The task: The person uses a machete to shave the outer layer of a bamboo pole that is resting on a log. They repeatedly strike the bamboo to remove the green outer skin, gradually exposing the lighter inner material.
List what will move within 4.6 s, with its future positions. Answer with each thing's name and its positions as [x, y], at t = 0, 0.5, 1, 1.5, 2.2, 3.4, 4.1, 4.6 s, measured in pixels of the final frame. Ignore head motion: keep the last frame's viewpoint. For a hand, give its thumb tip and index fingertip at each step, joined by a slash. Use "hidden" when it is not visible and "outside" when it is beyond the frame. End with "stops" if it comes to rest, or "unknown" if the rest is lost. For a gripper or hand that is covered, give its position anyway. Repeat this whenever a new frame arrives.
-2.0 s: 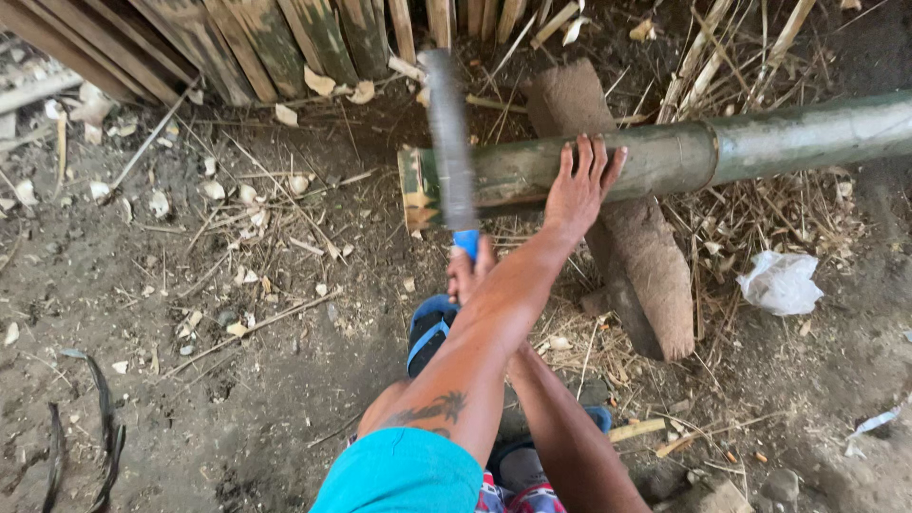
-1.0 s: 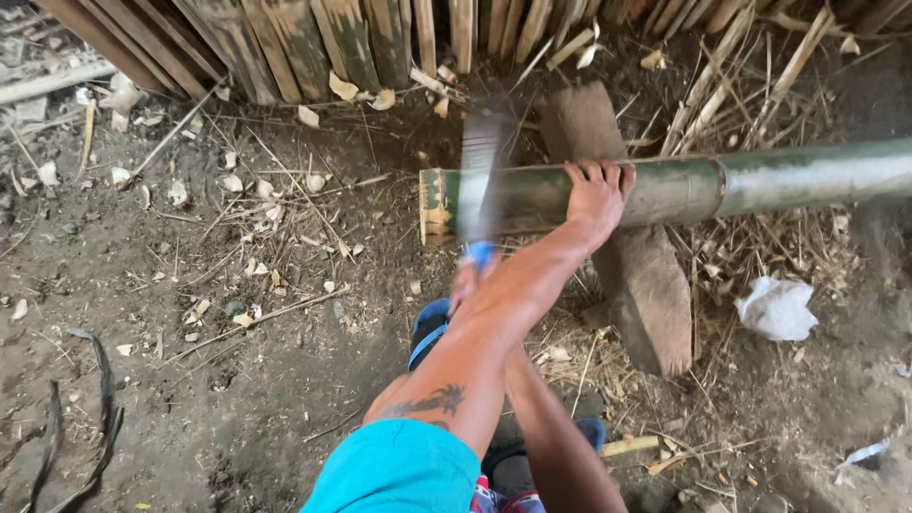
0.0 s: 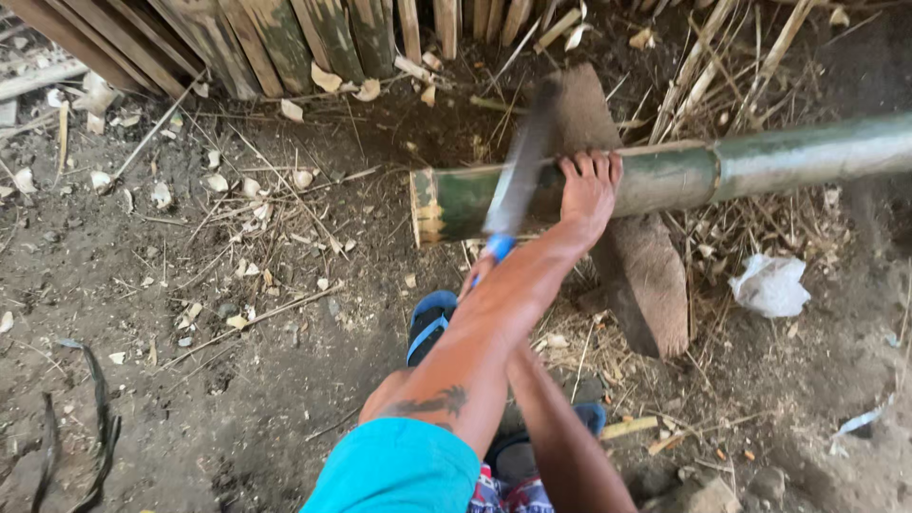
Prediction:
machete with blue handle: [516, 185] [518, 168] [524, 177] [467, 179] [443, 183] [450, 169] [543, 163] [491, 182]
green bamboo pole: [670, 175] [661, 149] [659, 154] [657, 157] [670, 153] [658, 162] stops
left hand: [604, 185]/[611, 146] [590, 169]/[620, 134] [589, 169]/[611, 129] [599, 162]/[603, 126] [606, 166]/[616, 125] [607, 182]/[623, 140] [613, 170]/[616, 136] [607, 179]/[625, 142]
right hand: [477, 255]/[481, 256] [489, 249]/[492, 251] [474, 251]/[478, 254] [469, 249]/[473, 251] [454, 267]/[459, 269] [456, 249]/[463, 252] [503, 228]/[508, 229] [458, 235]/[465, 236]

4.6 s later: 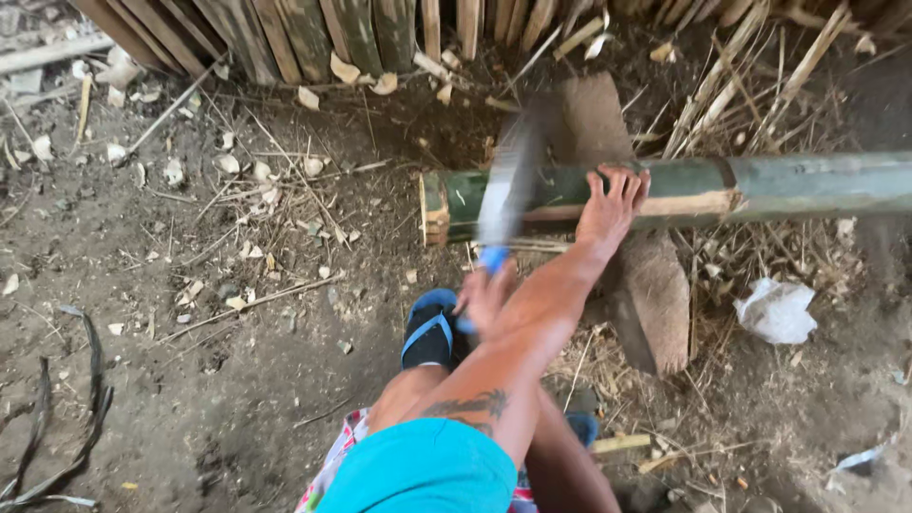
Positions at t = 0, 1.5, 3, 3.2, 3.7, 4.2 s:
machete with blue handle: [506, 197] [465, 183] [365, 228] [498, 188] [488, 187] [407, 200]
left hand: [625, 202]/[646, 166] [599, 197]/[635, 152] [599, 195]/[631, 153] [604, 201]/[636, 164] [604, 192]/[612, 155] [605, 190]/[616, 154]
right hand: [469, 248]/[475, 249] [444, 249]/[453, 240] [403, 286]/[413, 275] [478, 260]/[486, 256] [487, 249]/[493, 246] [426, 266]/[436, 260]

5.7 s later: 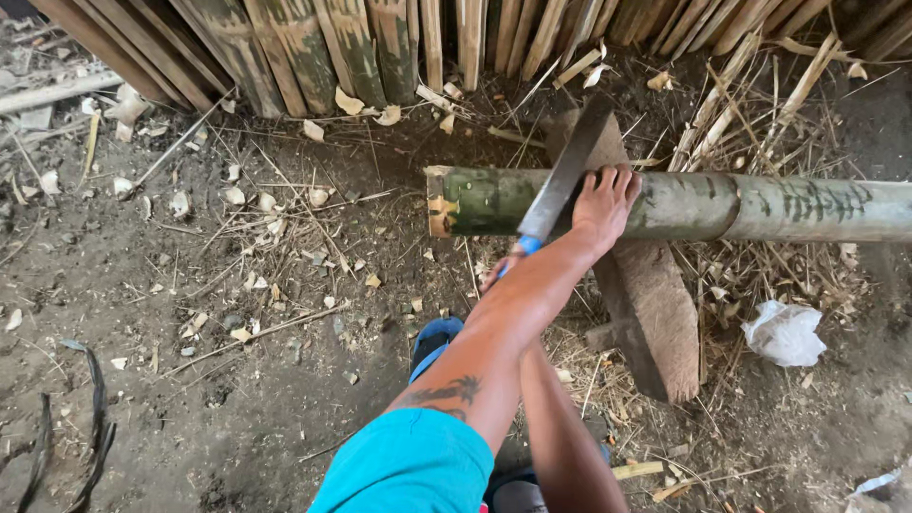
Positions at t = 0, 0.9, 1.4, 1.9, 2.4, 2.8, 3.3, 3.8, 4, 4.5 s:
machete with blue handle: [557, 188] [559, 194] [402, 202] [349, 223] [396, 204] [577, 396] [692, 335] [706, 323] [731, 313] [706, 307]
green bamboo pole: [684, 207] [675, 208] [675, 210] [674, 215] [675, 222] [688, 242] [693, 284] [661, 319] [681, 311] [680, 313]
left hand: [619, 207]/[637, 172] [614, 212]/[637, 176] [613, 214]/[633, 182] [610, 220]/[635, 185] [609, 227]/[634, 193] [607, 251]/[625, 204] [619, 287]/[596, 243] [603, 298]/[562, 300] [610, 294]/[568, 263] [580, 344]/[588, 261]
right hand: [497, 255]/[503, 254] [484, 254]/[491, 255] [429, 275]/[436, 275] [389, 280]/[398, 279] [424, 275]/[430, 273] [560, 433]/[571, 410] [665, 402]/[686, 403] [640, 342]/[680, 356] [644, 333]/[683, 347] [659, 367]/[687, 373]

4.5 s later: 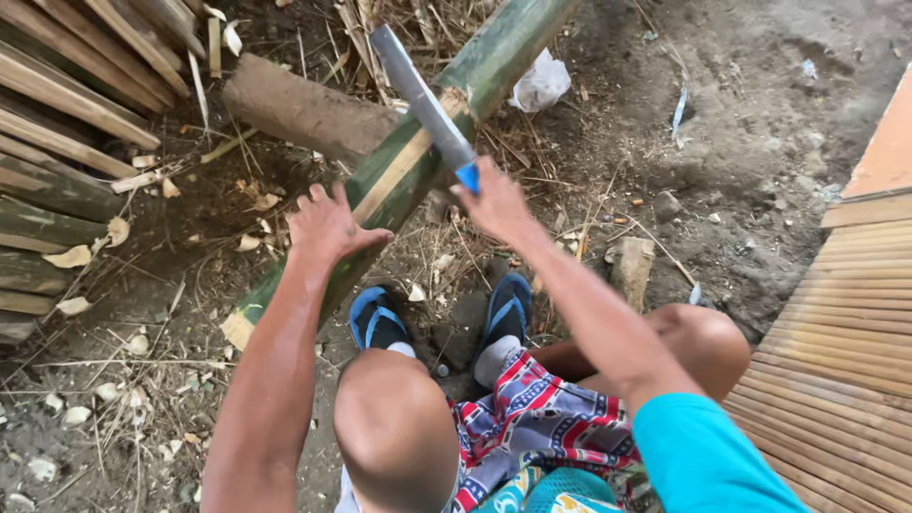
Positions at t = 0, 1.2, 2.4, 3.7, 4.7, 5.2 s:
machete with blue handle: [432, 117] [403, 129] [440, 104] [444, 114] [410, 134] [453, 117]
green bamboo pole: [420, 143] [410, 168] [408, 170] [424, 176] stops
left hand: [392, 240]/[331, 183] [387, 255]/[330, 194] [385, 256]/[328, 197] [379, 261]/[338, 205] [377, 279]/[336, 218] [406, 273]/[346, 217]
right hand: [458, 189]/[477, 170] [468, 160]/[482, 152] [492, 150]/[498, 145] [475, 178]/[495, 161] [469, 173]/[481, 150] [517, 151]/[524, 155]

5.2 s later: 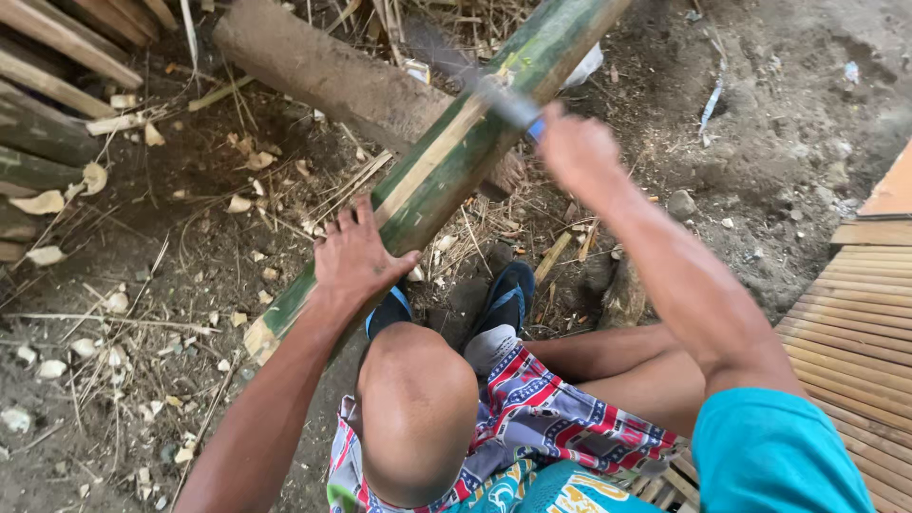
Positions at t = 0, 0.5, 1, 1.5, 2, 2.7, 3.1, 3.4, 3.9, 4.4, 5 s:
machete with blue handle: [482, 88] [398, 167] [402, 128] [471, 81] [431, 114] [391, 155] [432, 115] [501, 53] [412, 162] [558, 30] [448, 106]
green bamboo pole: [449, 154] [442, 143] [431, 149] [427, 155] [431, 152] [429, 142] [425, 150] [439, 143] [453, 154] [458, 155] [446, 157]
left hand: [418, 259]/[355, 192] [403, 247]/[343, 192] [412, 229]/[352, 169] [410, 232]/[349, 164] [413, 228]/[354, 169] [402, 219]/[349, 168] [402, 219]/[354, 162] [400, 219]/[364, 181] [438, 243]/[370, 178] [436, 243]/[372, 176] [426, 238]/[365, 179]
right hand: [549, 135]/[554, 140] [500, 181]/[499, 170] [495, 179]/[496, 165] [542, 129]/[550, 118] [514, 158]/[511, 150] [498, 168]/[491, 166] [501, 160]/[513, 153] [552, 140]/[552, 132] [511, 185]/[511, 174] [590, 113]/[593, 102] [529, 171]/[526, 162]

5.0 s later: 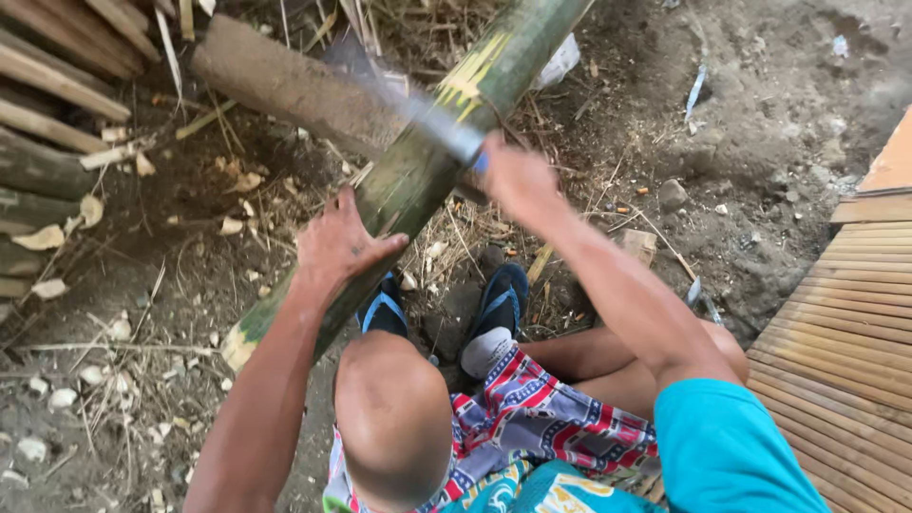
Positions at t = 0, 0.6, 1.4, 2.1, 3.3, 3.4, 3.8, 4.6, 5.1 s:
machete with blue handle: [420, 114] [406, 141] [400, 137] [448, 94] [398, 126] [410, 120] [410, 113] [429, 108] [466, 93]
green bamboo pole: [420, 164] [416, 163] [413, 159] [416, 162] [395, 187] [395, 188] [392, 177] [394, 189] [389, 187]
left hand: [405, 244]/[343, 189] [395, 239]/[338, 190] [385, 235]/[343, 188] [387, 236]/[347, 195] [380, 272]/[313, 206] [382, 271]/[314, 204] [381, 266]/[316, 200] [385, 271]/[323, 208] [380, 266]/[317, 203]
right hand: [504, 172]/[500, 164] [493, 152]/[491, 172] [494, 158]/[491, 157] [517, 163]/[521, 144] [467, 196]/[474, 180] [464, 192]/[478, 178] [484, 177]/[484, 167] [493, 162]/[494, 152] [514, 135]/[521, 133]

